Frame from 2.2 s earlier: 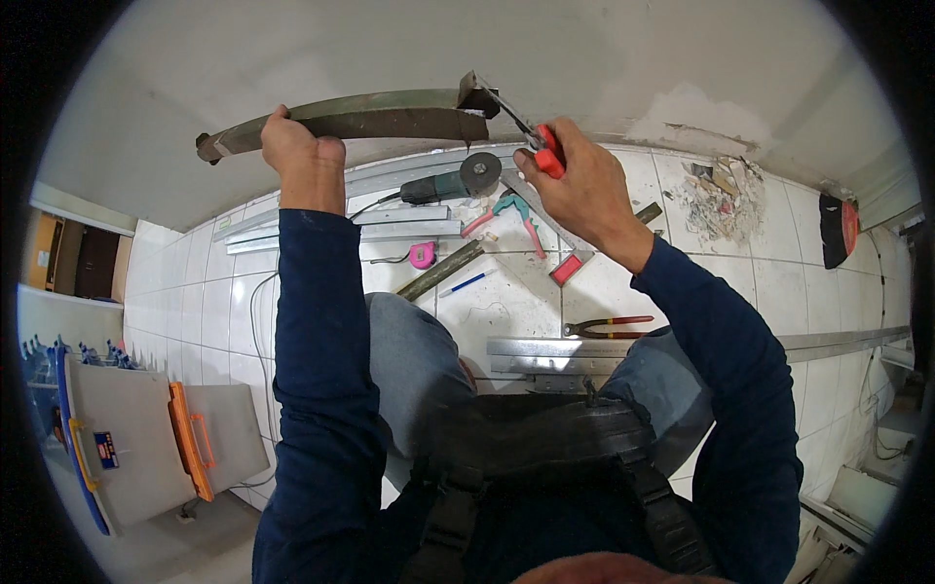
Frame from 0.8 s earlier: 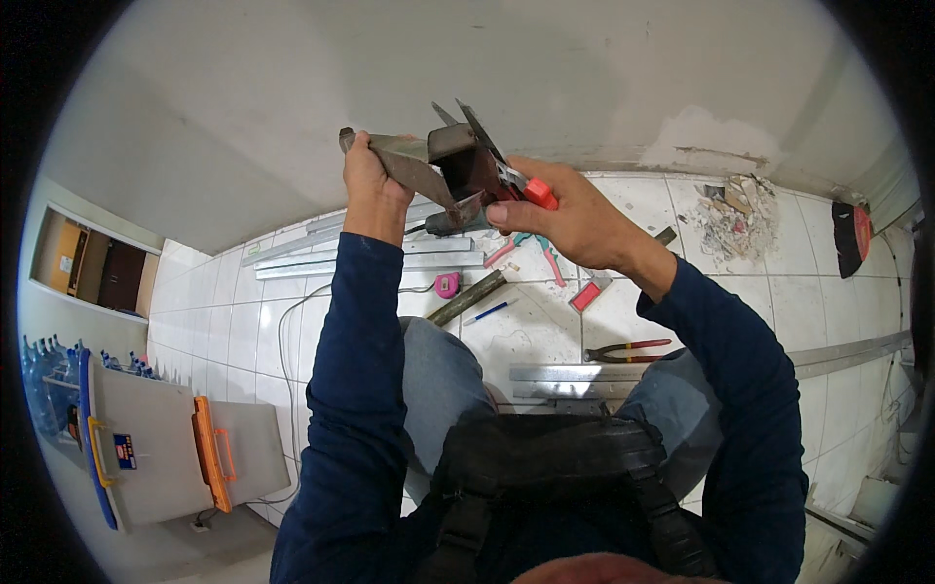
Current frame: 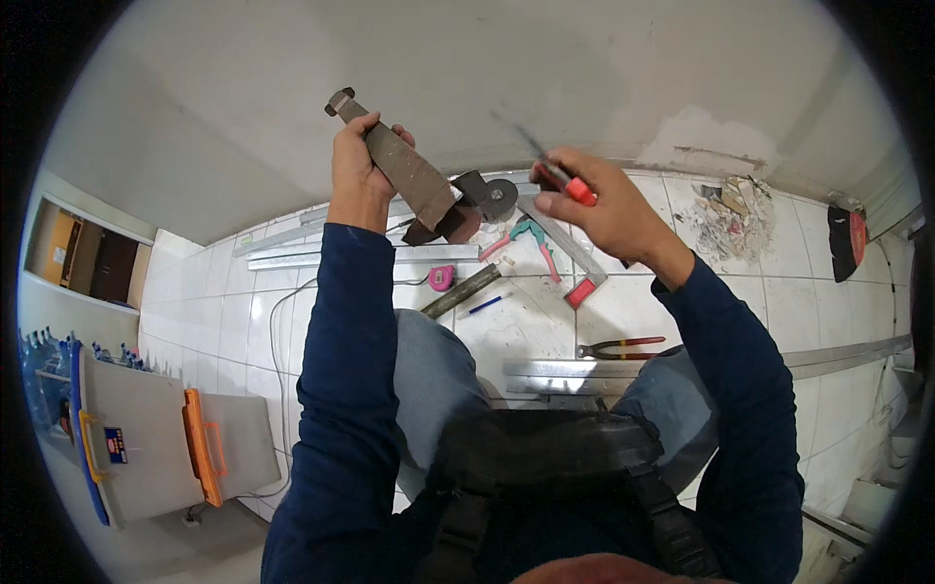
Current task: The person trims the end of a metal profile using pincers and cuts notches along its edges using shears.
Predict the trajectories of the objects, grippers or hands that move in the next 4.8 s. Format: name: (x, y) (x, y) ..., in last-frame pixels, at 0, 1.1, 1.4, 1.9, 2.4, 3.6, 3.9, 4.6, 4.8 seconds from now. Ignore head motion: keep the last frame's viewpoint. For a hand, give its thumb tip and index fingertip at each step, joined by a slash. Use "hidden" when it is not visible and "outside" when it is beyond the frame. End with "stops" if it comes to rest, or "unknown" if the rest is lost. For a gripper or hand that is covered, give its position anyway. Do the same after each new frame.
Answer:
red-handled metal shears: (558, 175) (546, 184) (562, 172) (534, 187) (540, 183) (585, 140) (573, 143) (548, 202) (556, 173)
dark metal profile with flared end tabs: (397, 161) (404, 163) (354, 147) (318, 143) (311, 138) (410, 146) (436, 154) (435, 164) (441, 164)
left hand: (371, 112)/(376, 119) (379, 106)/(383, 117) (285, 119)/(309, 121) (257, 128)/(285, 128) (247, 121)/(273, 127) (368, 107)/(378, 109) (409, 113)/(424, 122) (425, 117)/(440, 129) (429, 120)/(452, 129)
right hand: (538, 203)/(539, 177) (522, 217)/(537, 199) (543, 197)/(547, 181) (515, 209)/(532, 208) (517, 199)/(538, 205) (589, 148)/(588, 102) (581, 151)/(585, 110) (536, 237)/(533, 212) (531, 196)/(534, 150)

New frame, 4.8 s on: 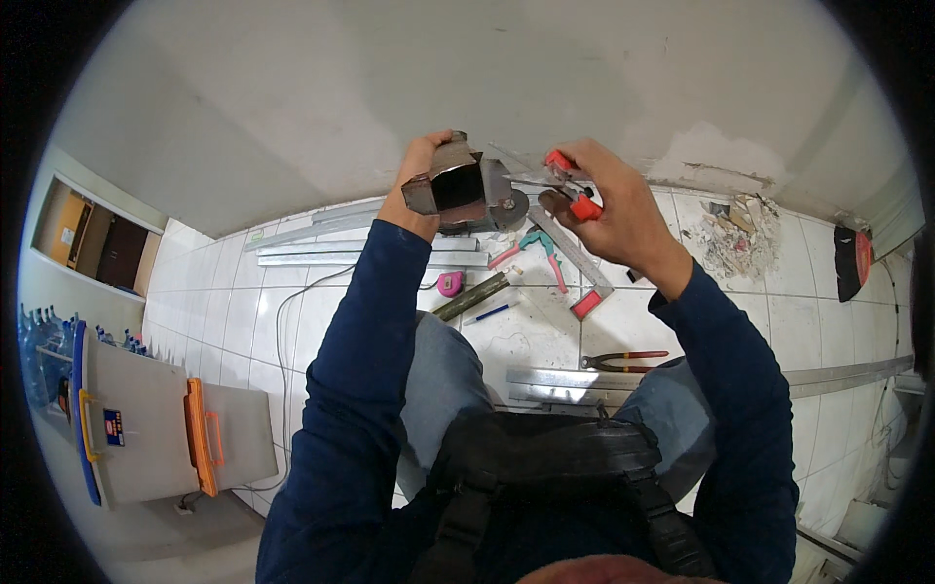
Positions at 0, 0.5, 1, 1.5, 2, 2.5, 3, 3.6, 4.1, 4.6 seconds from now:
red-handled metal shears: (567, 187) (522, 172) (518, 203) (512, 199) (509, 201) (526, 201) (549, 177) (531, 174) (541, 200) (529, 254)
dark metal profile with flared end tabs: (456, 174) (461, 200) (464, 181) (456, 177) (460, 177) (457, 177) (272, 145) (273, 136) (294, 145) (375, 154)
left hand: (446, 130)/(468, 140) (496, 140)/(517, 155) (479, 132)/(496, 153) (463, 132)/(479, 156) (471, 143)/(477, 151) (459, 133)/(473, 147) (266, 126)/(224, 151) (290, 105)/(192, 157) (246, 133)/(240, 138) (299, 105)/(315, 107)
right hand: (542, 207)/(547, 163) (539, 186)/(517, 141) (525, 230)/(514, 192) (519, 219)/(512, 181) (502, 229)/(502, 187) (520, 217)/(528, 187) (538, 201)/(558, 180) (529, 198)/(550, 173) (531, 226)/(532, 205) (529, 281)/(530, 262)

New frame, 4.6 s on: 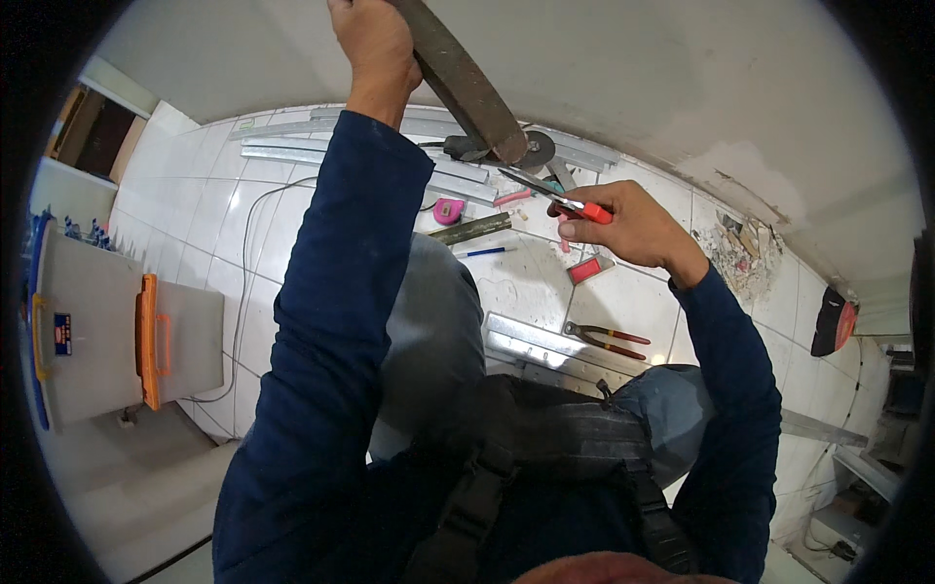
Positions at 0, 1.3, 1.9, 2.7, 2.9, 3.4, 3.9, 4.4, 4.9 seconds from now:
red-handled metal shears: (567, 204) (557, 208) (566, 214) (618, 127) (611, 135) (606, 150) (644, 144) (593, 153) (670, 211)
dark metal profile with flared end tabs: (431, 44) (477, 75) (420, 6) (395, 4) outside outside (504, 58) (494, 84) (431, 154)
left hand: outside outside outside outside/(328, 1) outside outside outside outside (411, 174)/(414, 147)
right hand: (561, 234)/(562, 212) (552, 226)/(571, 225) (556, 229)/(571, 248) (618, 129)/(646, 106) (609, 144)/(633, 114) (606, 159)/(619, 125) (620, 147)/(637, 114) (603, 168)/(611, 131) (664, 226)/(674, 213)

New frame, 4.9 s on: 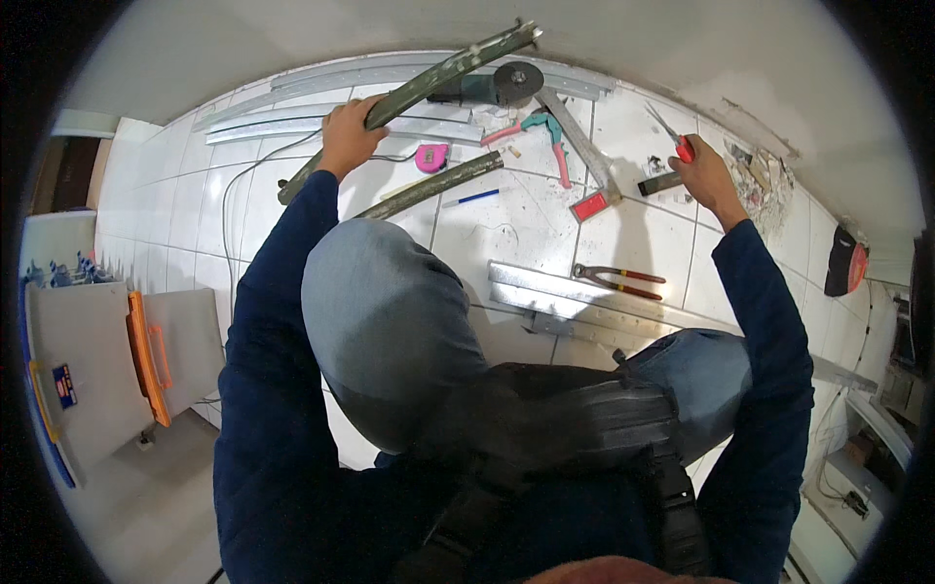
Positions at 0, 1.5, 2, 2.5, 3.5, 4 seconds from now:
red-handled metal shears: (678, 142) (660, 173) (677, 67) (661, 95) (645, 83) (648, 79)
dark metal profile with flared end tabs: (399, 101) (427, 149) stops
dark metal profile with plain ends: (427, 188) (399, 184) hidden hidden hidden hidden
left hand: (382, 127)/(382, 97) (381, 186)/(395, 191) unknown
right hand: (673, 158)/(682, 144) (662, 186)/(662, 163) (646, 93)/(634, 73) (638, 124)/(629, 97) (618, 102)/(605, 86) (627, 97)/(594, 109)

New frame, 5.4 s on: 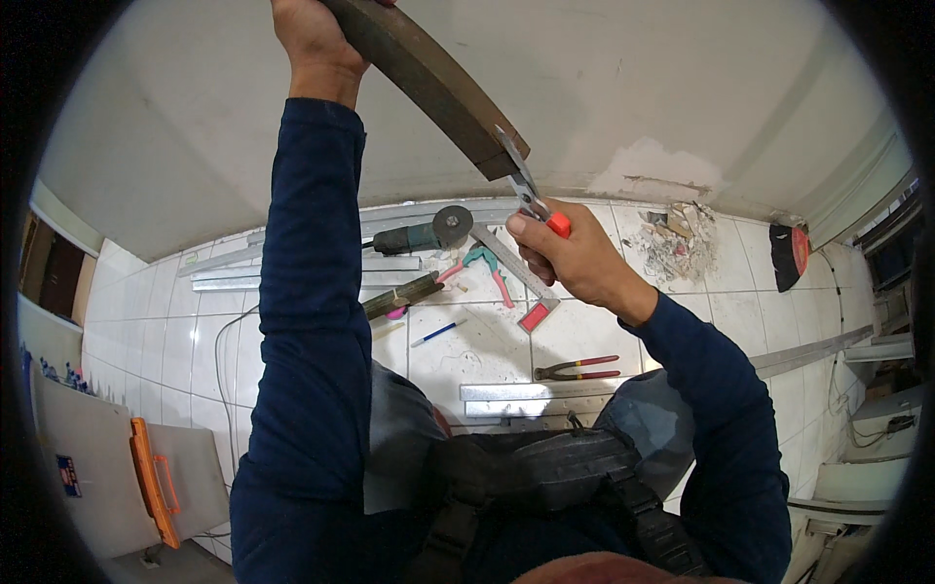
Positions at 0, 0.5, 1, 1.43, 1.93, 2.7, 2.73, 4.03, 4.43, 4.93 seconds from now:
red-handled metal shears: (535, 206) (523, 208) (539, 200) (539, 200) (530, 206) (542, 192) (543, 188) (524, 191) (528, 194) (529, 196)
dark metal profile with plain ends: (393, 44) (403, 51) (413, 47) (416, 50) (429, 53) (437, 45) (440, 43) (389, 42) (395, 35) (402, 38)
right hand: (510, 220)/(529, 251) (500, 226)/(507, 242) (510, 217)/(528, 246) (511, 213)/(525, 248) (503, 226)/(519, 248) (510, 209)/(524, 229) (510, 208)/(524, 224) (509, 219)/(496, 211) (508, 220)/(501, 217) (509, 215)/(512, 237)

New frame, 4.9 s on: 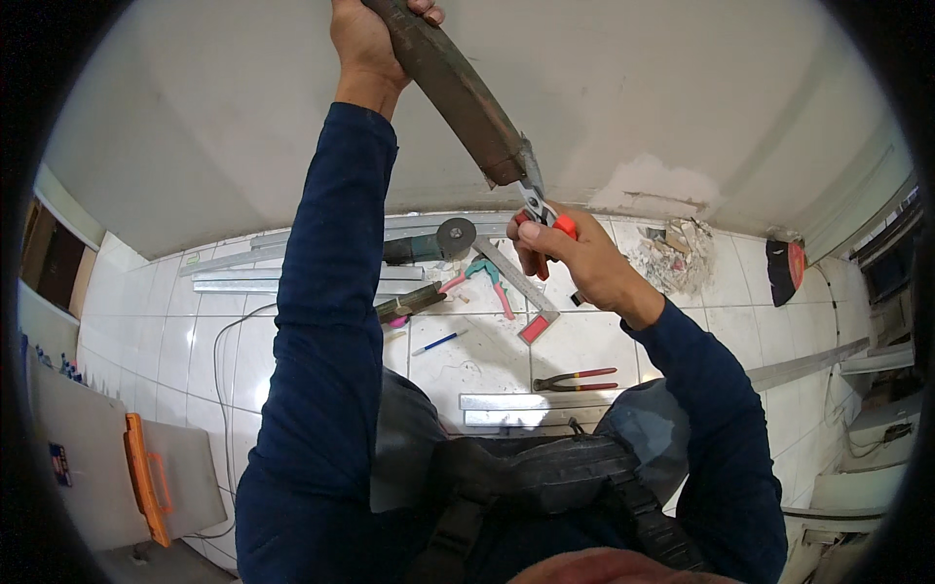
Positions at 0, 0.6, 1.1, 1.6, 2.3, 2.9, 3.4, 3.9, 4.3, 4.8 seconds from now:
dark metal profile with plain ends: (421, 51) (424, 48) (435, 46) (432, 47) (438, 63) (445, 59) (395, 50) (425, 55) (431, 56) (433, 52)
left hand: outside outside outside outside outside/(423, 11) outside outside outside stops
right hand: (518, 226)/(520, 247) (516, 234)/(524, 258) (518, 223)/(530, 253) (511, 220)/(526, 253) (520, 221)/(516, 256) (519, 214)/(528, 252) (525, 233)/(516, 230) (521, 225)/(514, 230) (523, 216)/(512, 221) (528, 214)/(531, 237)

